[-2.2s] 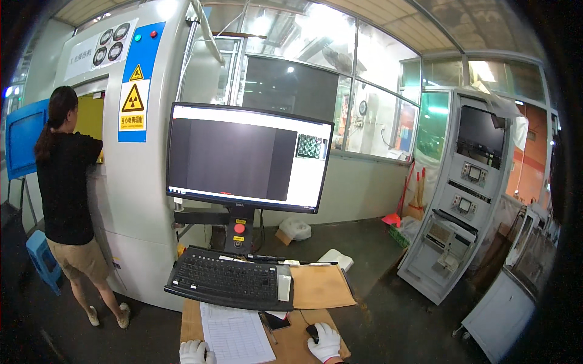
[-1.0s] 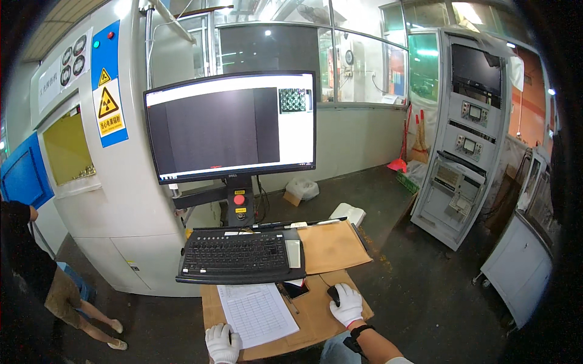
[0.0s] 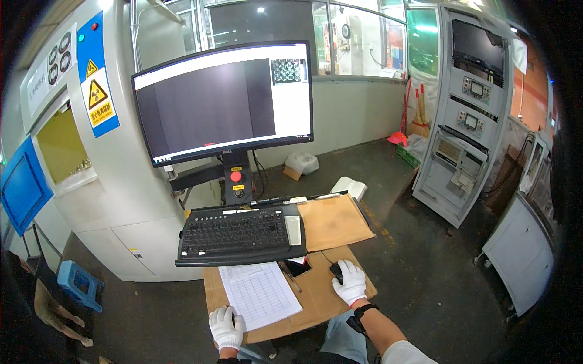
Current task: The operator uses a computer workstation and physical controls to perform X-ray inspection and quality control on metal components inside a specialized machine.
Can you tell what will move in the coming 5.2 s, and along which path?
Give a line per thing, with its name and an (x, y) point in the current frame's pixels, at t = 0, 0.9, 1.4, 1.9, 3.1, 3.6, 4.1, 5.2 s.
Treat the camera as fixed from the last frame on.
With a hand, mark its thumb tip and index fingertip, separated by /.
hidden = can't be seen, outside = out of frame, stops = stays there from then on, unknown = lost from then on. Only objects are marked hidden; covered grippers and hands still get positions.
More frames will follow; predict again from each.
black wired computer mouse: (338, 272) (338, 271) (338, 272) (361, 254) (391, 103) (429, 98) (429, 121) (420, 145)
right hand: (335, 279)/(341, 261) (335, 279)/(341, 262) (334, 279)/(340, 261) (356, 253)/(363, 243) (392, 95)/(394, 80) (440, 90)/(438, 73) (435, 113)/(436, 100) (427, 140)/(425, 135)

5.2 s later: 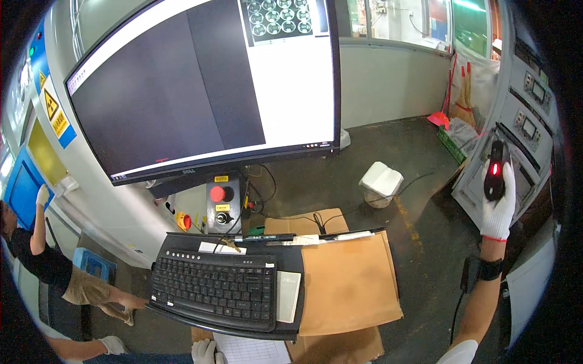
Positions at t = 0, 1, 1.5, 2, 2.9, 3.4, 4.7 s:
black wired computer mouse: (496, 172) (343, 351) (329, 352) (329, 352) (329, 352) (329, 352) (336, 331)
left hand: (219, 354)/(212, 342) (222, 347)/(217, 339) (219, 337)/(213, 327) (218, 348)/(212, 339) (220, 353)/(213, 342) (225, 343)/(219, 335) (225, 340)/(219, 332)
right hand: (507, 169)/(503, 155) (335, 359)/(352, 339) (323, 329)/(344, 309) (348, 261)/(354, 253) (359, 266)/(364, 257) (333, 331)/(349, 306) (332, 324)/(340, 308)

